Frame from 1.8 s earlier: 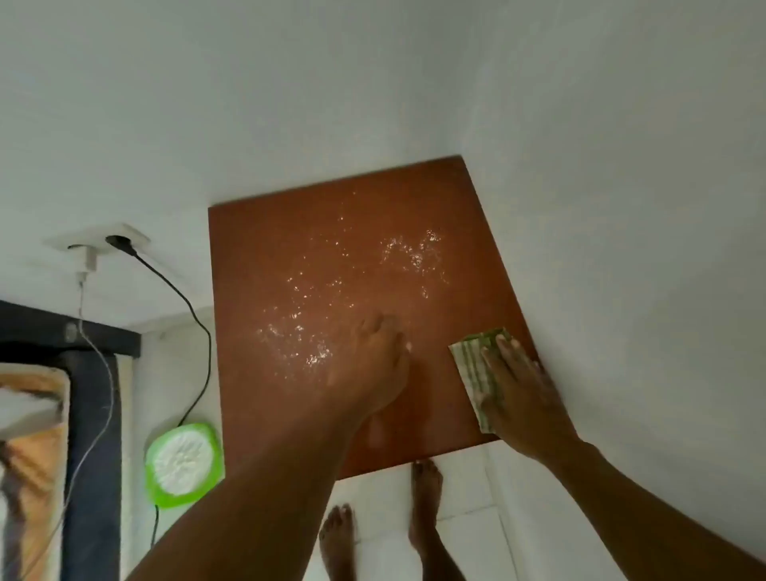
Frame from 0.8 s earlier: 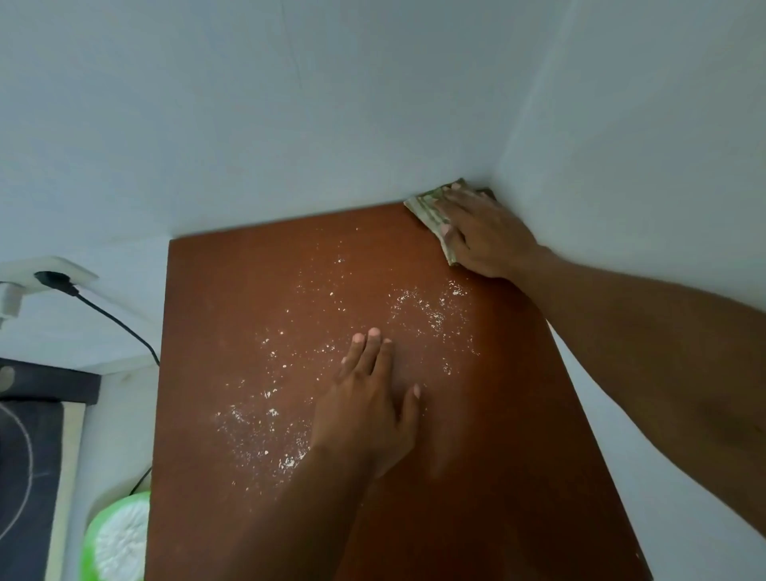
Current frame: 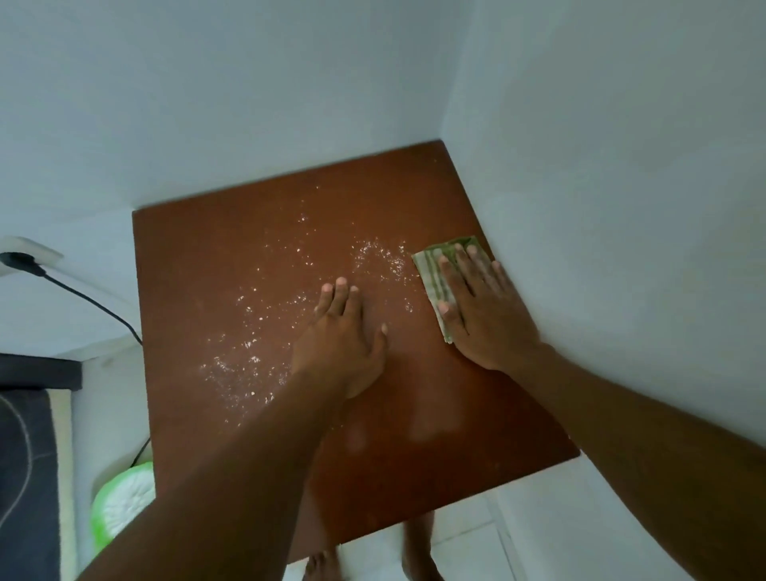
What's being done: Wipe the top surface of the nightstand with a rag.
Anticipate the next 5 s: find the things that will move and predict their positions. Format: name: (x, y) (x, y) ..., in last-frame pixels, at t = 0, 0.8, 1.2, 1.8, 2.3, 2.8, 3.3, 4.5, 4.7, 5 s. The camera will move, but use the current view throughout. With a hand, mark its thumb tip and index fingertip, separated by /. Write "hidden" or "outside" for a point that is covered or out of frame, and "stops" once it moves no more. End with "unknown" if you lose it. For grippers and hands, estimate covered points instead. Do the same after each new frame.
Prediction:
green and white striped rag: (449, 281) (511, 474) (416, 162) (419, 279) (468, 447) (425, 287) (338, 195) (402, 432) (359, 286) (323, 182)
left hand: (384, 319)/(351, 278) (386, 328)/(350, 281) (380, 325)/(350, 279) (362, 331)/(347, 280) (368, 334)/(350, 284) (346, 335)/(338, 297) (342, 361)/(322, 313) (316, 360)/(316, 313) (299, 346)/(295, 300) (299, 343)/(293, 297)
right hand: (449, 300)/(451, 259) (534, 486)/(525, 457) (439, 183)/(421, 155) (414, 297)/(395, 265) (459, 475)/(444, 440) (437, 274)/(427, 255) (345, 213)/(336, 182) (420, 434)/(405, 405) (371, 271)/(363, 254) (334, 174)/(325, 161)

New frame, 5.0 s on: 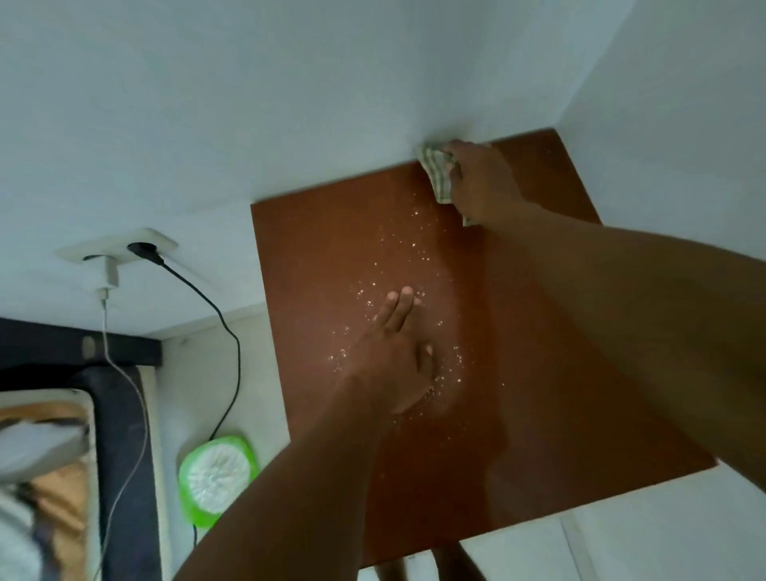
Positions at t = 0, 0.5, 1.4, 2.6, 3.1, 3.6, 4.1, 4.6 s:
green and white striped rag: (442, 175) (423, 203) (485, 413) (394, 188) (380, 228) (439, 414) (439, 501) (345, 185)
left hand: (427, 337)/(414, 291) (425, 336)/(415, 290) (427, 350)/(415, 295) (379, 345)/(360, 289) (374, 339)/(358, 288) (375, 339)/(360, 288) (376, 342)/(363, 291) (328, 333)/(315, 282)
right hand: (457, 167)/(443, 154) (418, 218)/(417, 185) (478, 427)/(484, 382) (392, 174)/(387, 179) (383, 254)/(381, 218) (436, 446)/(446, 398) (451, 534)/(444, 492) (350, 195)/(342, 176)

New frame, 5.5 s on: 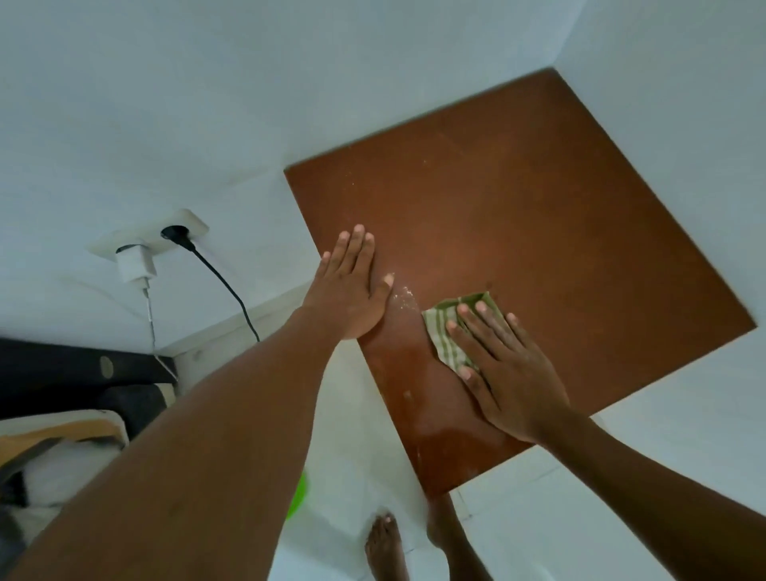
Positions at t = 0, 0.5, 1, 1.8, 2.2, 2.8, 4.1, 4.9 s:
green and white striped rag: (460, 329) (495, 435) (505, 155) (378, 177) (338, 166) (381, 292) (477, 204) (395, 312)
left hand: (387, 271)/(366, 232) (390, 272)/(368, 236) (398, 293)/(366, 249) (398, 295)/(364, 244) (354, 317)/(345, 272) (352, 310)/(346, 271) (375, 324)/(361, 278) (366, 322)/(359, 282)
right hand: (466, 362)/(457, 321) (515, 489)/(496, 450) (507, 127)/(498, 145) (389, 194)/(378, 166) (343, 185)/(338, 152) (390, 317)/(385, 280) (485, 198)/(481, 188) (400, 337)/(389, 298)

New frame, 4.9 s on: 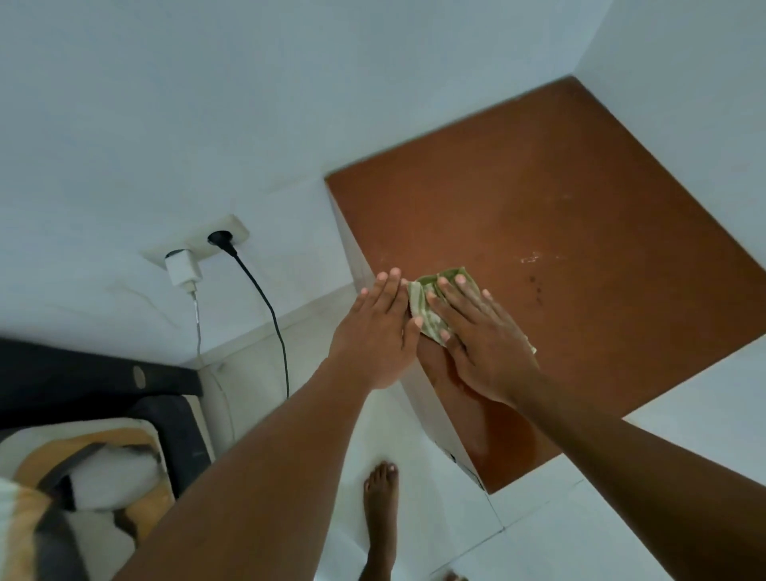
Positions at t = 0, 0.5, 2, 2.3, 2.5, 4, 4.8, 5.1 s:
green and white striped rag: (440, 305) (479, 439) (429, 355) (462, 456) (552, 385) (541, 372) (346, 187) (359, 220)
left hand: (416, 315)/(403, 278) (425, 339)/(401, 304) (392, 319)/(382, 276) (417, 355)/(406, 303) (452, 360)/(437, 307) (447, 371)/(422, 319) (340, 277)/(346, 222) (341, 278)/(347, 222)
right hand: (447, 330)/(434, 292) (501, 488)/(476, 446) (439, 387)/(416, 355) (484, 480)/(457, 459) (560, 366)/(542, 358) (550, 372)/(540, 348) (357, 209)/(351, 185) (369, 245)/(360, 218)

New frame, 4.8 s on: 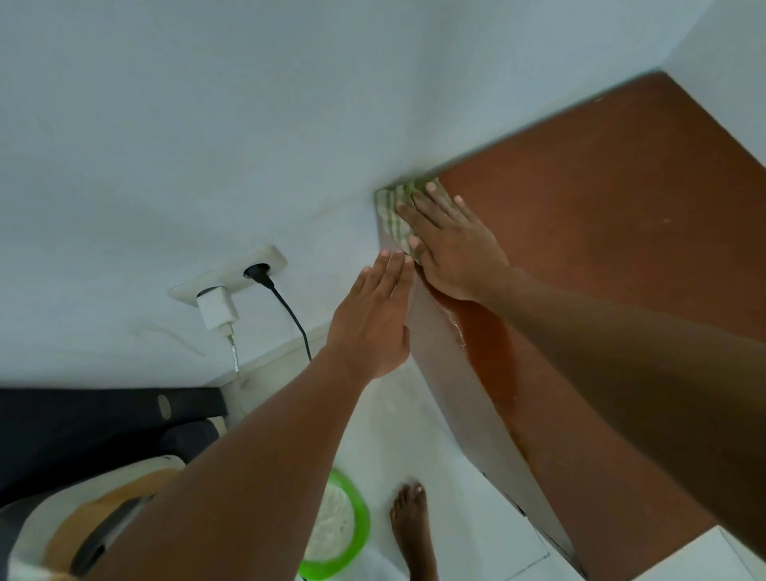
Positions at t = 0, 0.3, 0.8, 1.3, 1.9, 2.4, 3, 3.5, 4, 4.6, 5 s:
green and white striped rag: (403, 211) (421, 252) (489, 389) (562, 523) outside outside (755, 542) (746, 266) (649, 135) (698, 322) (759, 433)
left hand: (399, 318)/(405, 254) (401, 319)/(406, 254) (409, 332)/(408, 265) (487, 470)/(507, 393) outside/(584, 510) outside/(587, 511) (647, 553)/(615, 463) (671, 374)/(635, 318) (684, 343)/(614, 298) (679, 348)/(624, 298) (692, 364)/(630, 307)
right hand: (418, 238)/(407, 207) (435, 283)/(421, 248) (505, 430)/(489, 380) outside/(564, 527) outside outside outside outside (682, 168)/(645, 141) (747, 356)/(692, 320) outside/(752, 430)

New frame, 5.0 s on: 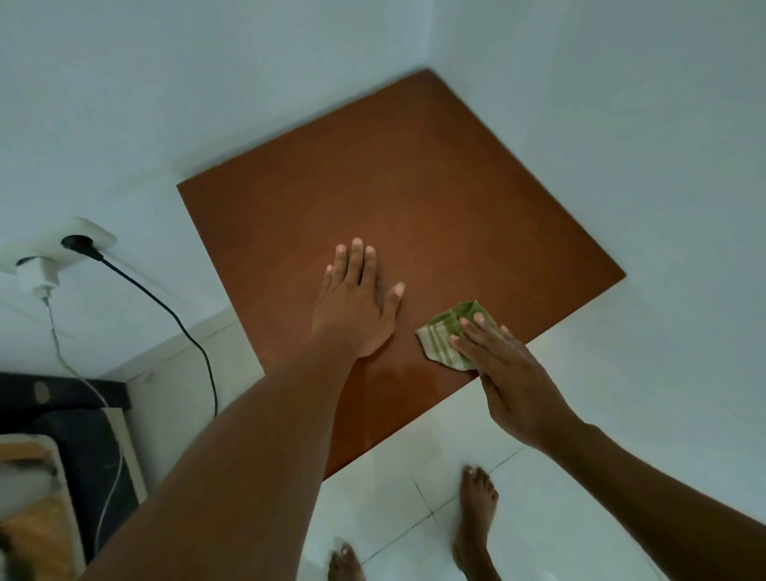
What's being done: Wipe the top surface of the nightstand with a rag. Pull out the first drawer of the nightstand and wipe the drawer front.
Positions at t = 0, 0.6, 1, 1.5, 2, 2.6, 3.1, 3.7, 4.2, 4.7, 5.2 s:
green and white striped rag: (455, 335) (541, 435) (518, 428) (502, 363) (493, 353) (489, 358) (493, 359) (496, 361) (488, 371) (450, 387) (430, 408)
left hand: (398, 283)/(366, 246) (423, 351)/(393, 302) (447, 434)/(425, 375) (431, 413)/(430, 373) (433, 414)/(435, 390) (453, 422)/(442, 397) (457, 414)/(442, 391) (455, 418)/(442, 393) (412, 431)/(396, 412) (385, 452)/(370, 433) (363, 475)/(341, 464)
right hand: (483, 365)/(455, 336) (550, 431)/(528, 400) (528, 430)/(513, 396) (502, 391)/(513, 368) (482, 368)/(498, 353) (485, 374)/(498, 357) (489, 376)/(505, 356) (492, 378)/(508, 358) (484, 388)/(500, 367) (444, 401)/(456, 383) (433, 424)/(441, 402)

